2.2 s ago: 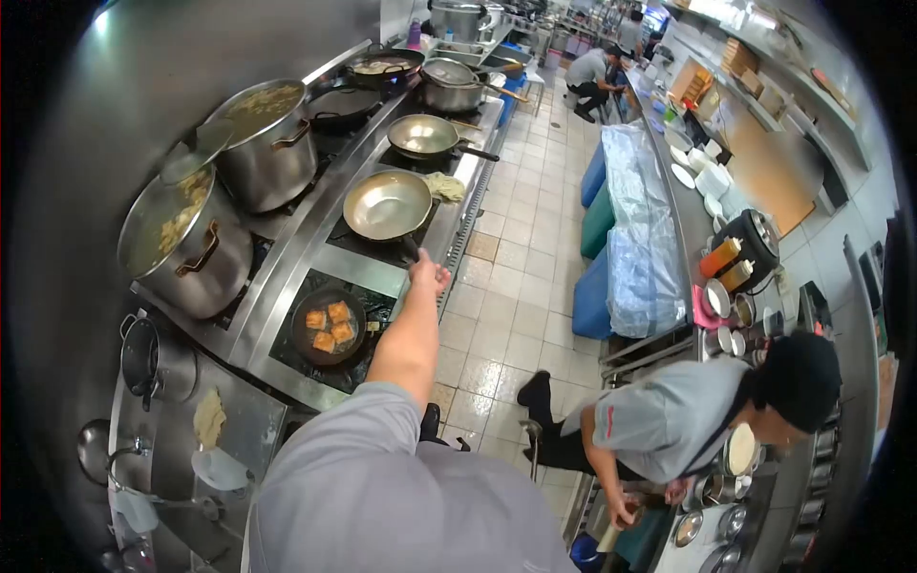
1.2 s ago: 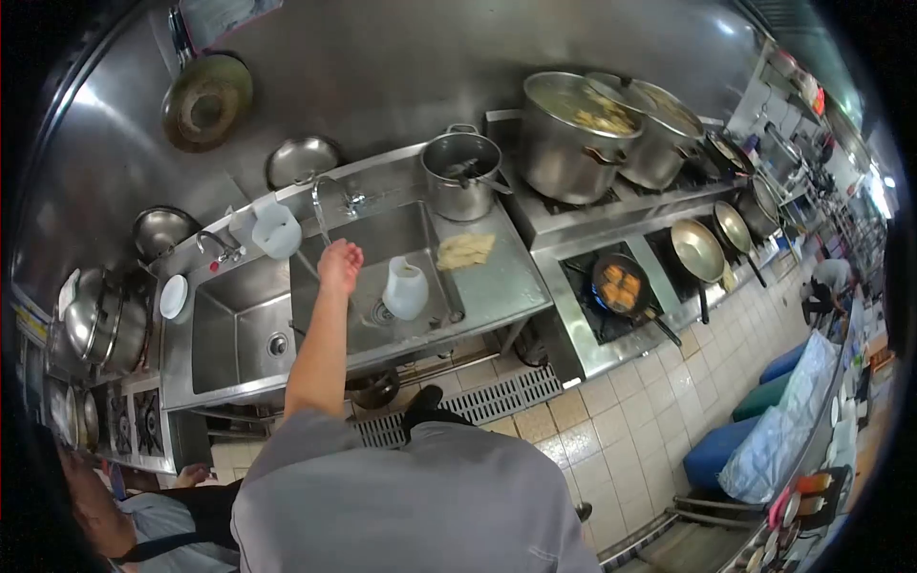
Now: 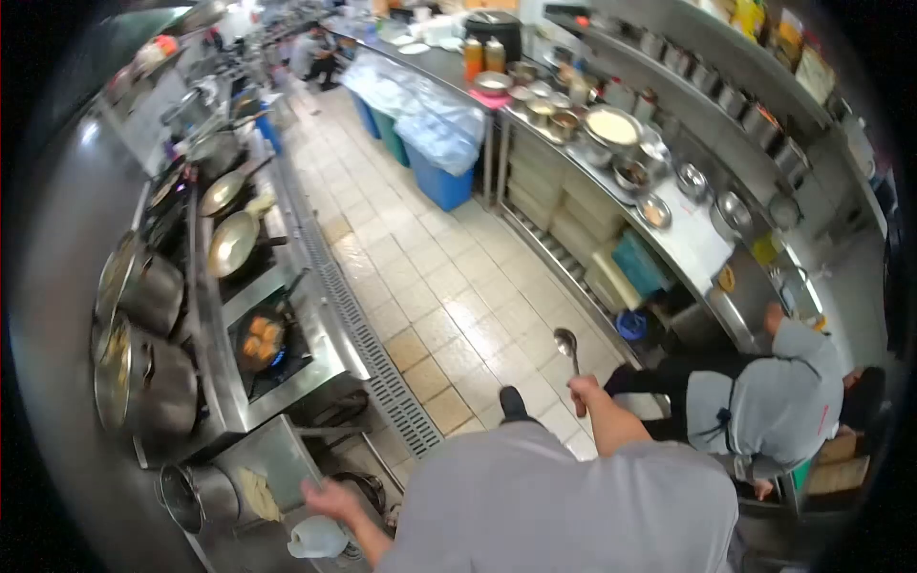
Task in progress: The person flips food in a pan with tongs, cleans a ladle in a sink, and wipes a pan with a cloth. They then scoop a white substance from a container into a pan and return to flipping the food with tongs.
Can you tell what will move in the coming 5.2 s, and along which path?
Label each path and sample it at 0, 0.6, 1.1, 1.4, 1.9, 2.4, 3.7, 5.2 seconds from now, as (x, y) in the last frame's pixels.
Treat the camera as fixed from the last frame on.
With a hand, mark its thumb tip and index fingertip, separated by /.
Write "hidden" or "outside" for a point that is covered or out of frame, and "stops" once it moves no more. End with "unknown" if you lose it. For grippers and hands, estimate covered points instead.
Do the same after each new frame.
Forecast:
steel frying pan with black handle: (234, 244) (234, 244) (231, 237) (228, 238) (237, 203) (251, 191) (217, 195) (224, 226)
steel ladle with wooden handle: (573, 361) (464, 242) (398, 136) (299, 123) (242, 160) (238, 153) (239, 169) (239, 169)
left hand: (320, 486)/(301, 483) (350, 242)/(340, 243) (278, 218)/(280, 218) (268, 217)/(269, 221) (291, 173)/(292, 175) (310, 165)/(310, 168) (272, 174)/(273, 178) (269, 207)/(275, 212)
right hand: (569, 387)/(571, 393) (492, 266)/(497, 269) (411, 155)/(413, 159) (326, 121)/(328, 122) (253, 148)/(256, 157) (250, 136)/(246, 138) (234, 196)/(228, 201) (292, 154)/(294, 154)

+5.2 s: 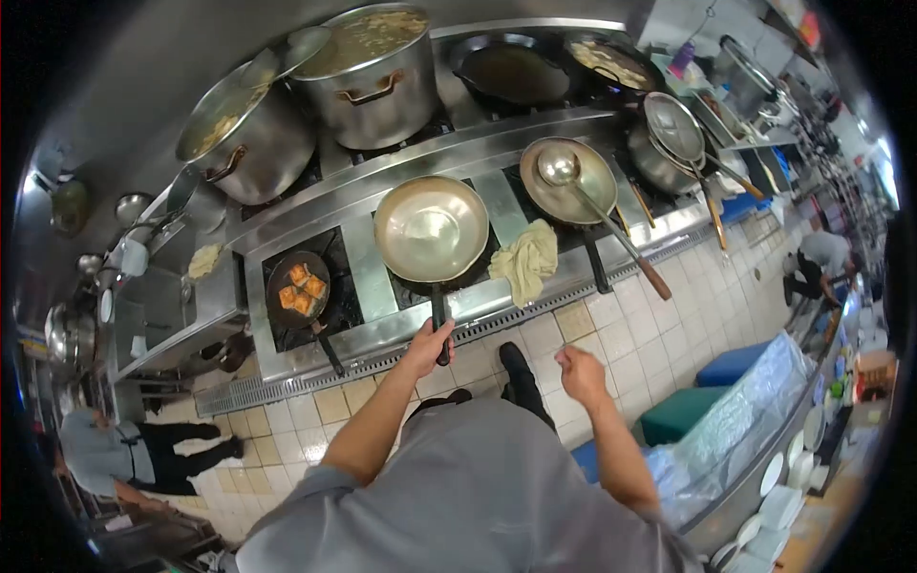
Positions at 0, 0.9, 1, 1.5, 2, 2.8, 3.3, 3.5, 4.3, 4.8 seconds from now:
plastic jar of white paste: hidden hidden hidden hidden hidden hidden outside outside (500, 522) (508, 517)
left hand: (450, 320)/(447, 326) (503, 464)/(508, 458) (501, 485)/(507, 479) outside outside unknown
right hand: (562, 360)/(565, 361) outside unknown

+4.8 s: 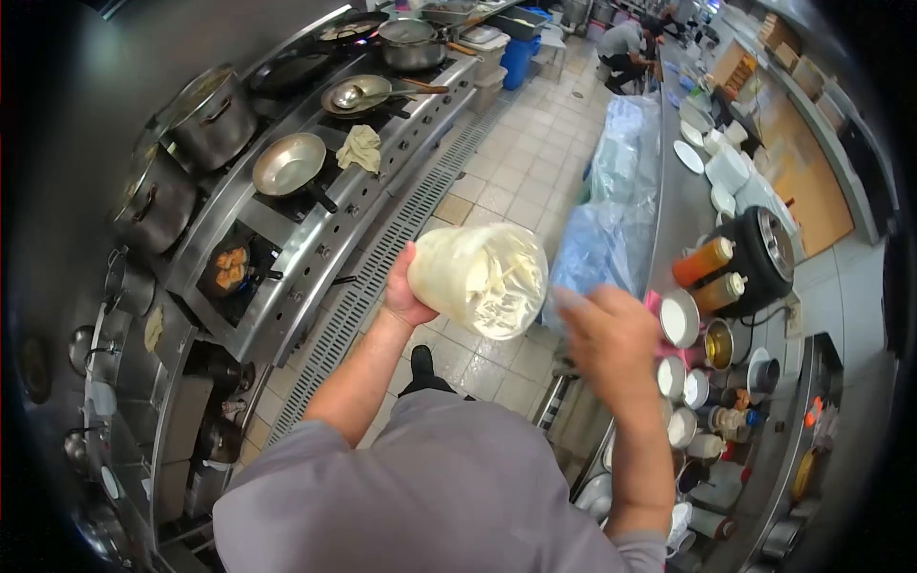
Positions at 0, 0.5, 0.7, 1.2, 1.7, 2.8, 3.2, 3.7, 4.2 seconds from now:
plastic jar of white paste: (476, 278) (417, 237) (394, 227) (366, 200) (334, 197) (290, 182) (288, 180) (262, 206) (273, 218)
small white spoon: (509, 294) hidden hidden hidden hidden hidden hidden (271, 122) (287, 131)
left hand: (406, 240)/(458, 232) (321, 184)/(356, 175) (314, 174)/(345, 164) (319, 141)/(346, 129) (281, 147)/(301, 136) (245, 124)/(256, 124) (241, 131)/(249, 133) (227, 186)/(237, 175) (236, 205)/(245, 193)
right hand: (576, 315)/(572, 299) (399, 187)/(397, 187) (380, 173)/(377, 171) (395, 113)/(393, 114) (343, 110)/(342, 110) (300, 114)/(296, 120) (296, 115)/(294, 123) (288, 112)/(286, 115) (295, 117)/(296, 119)

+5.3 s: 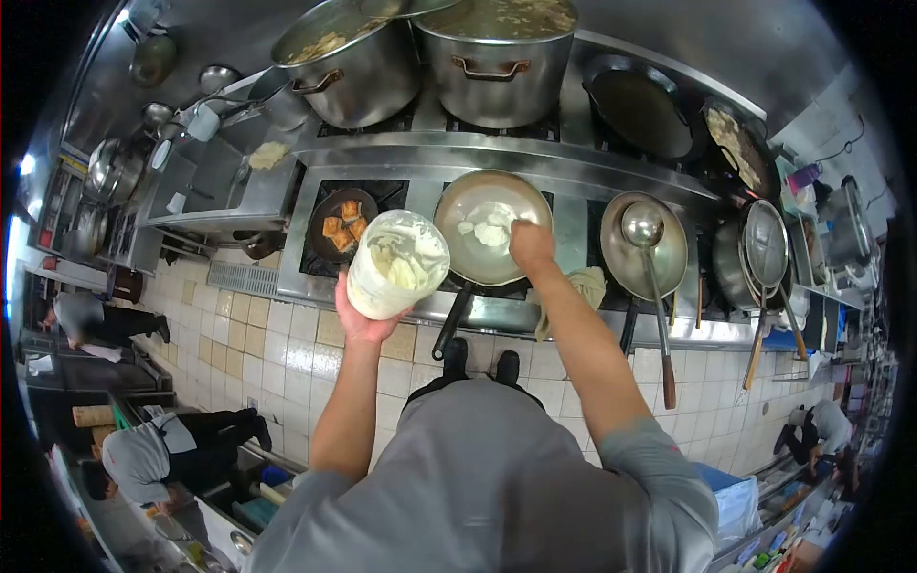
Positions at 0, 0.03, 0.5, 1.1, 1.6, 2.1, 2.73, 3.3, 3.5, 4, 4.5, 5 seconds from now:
pale yellow cloth: (583, 291) (583, 291) (583, 291) (569, 300) stops
plastic jar of white paste: (397, 265) (397, 270) (426, 290) (403, 302) (462, 397) outside outside outside outside hidden hidden hidden
small white spoon: (504, 226) (506, 226) (489, 254) (419, 319) (514, 413) (422, 571) outside hidden hidden hidden hidden hidden
left hand: (340, 276)/(378, 254) (340, 280)/(378, 257) (367, 294)/(403, 276) (375, 293)/(419, 299) (449, 379)/(487, 407) outside outside outside outside unknown
right hand: (519, 231)/(521, 231) (522, 232)/(523, 232) (530, 273)/(525, 269) (568, 308)/(571, 303) (576, 559)/(574, 524) outside outside outside outside unknown

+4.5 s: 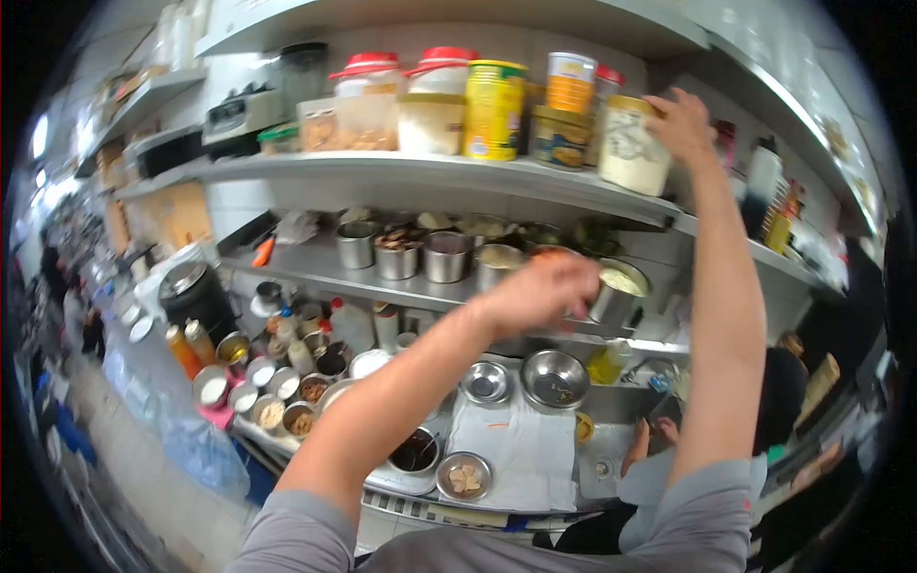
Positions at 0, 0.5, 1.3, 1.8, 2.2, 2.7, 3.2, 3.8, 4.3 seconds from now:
left hand: (596, 284)/(598, 276) (266, 565)/(268, 564) outside outside outside outside (137, 559)/(146, 567) (155, 536)/(166, 540) (114, 522)/(125, 527)
right hand: (656, 126)/(654, 99) (361, 365)/(357, 334) unknown

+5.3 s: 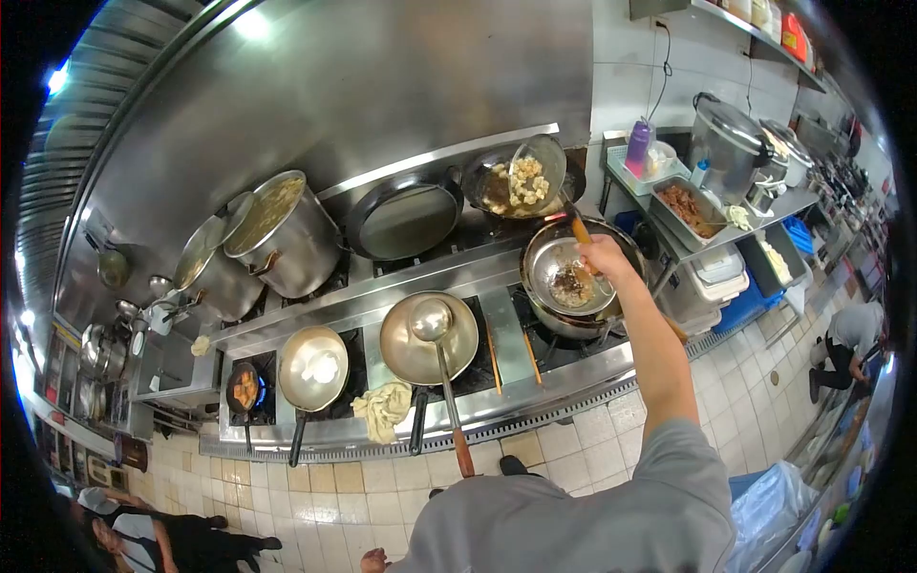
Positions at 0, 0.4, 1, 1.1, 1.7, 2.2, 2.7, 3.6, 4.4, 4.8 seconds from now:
mesh skimmer with wooden handle: (536, 173) (523, 164) (561, 161) (560, 167) (521, 185) (520, 183) (543, 166) (528, 134) (548, 168) (527, 188)
left hand: (379, 540)/(379, 540) (382, 534)/(381, 534) (392, 546)/(391, 547) (393, 547)/(392, 548) (393, 551)/(393, 552) (396, 557)/(395, 557) (397, 556)/(394, 553) (407, 559)/(403, 556) stops
right hand: (578, 245)/(580, 252) (573, 247)/(576, 245) (594, 230)/(600, 239) (589, 235)/(594, 244) (540, 240)/(543, 249) (551, 234)/(547, 241) (569, 238)/(573, 248) (550, 225)/(550, 226) (568, 234)/(572, 241) (556, 240)/(554, 247)

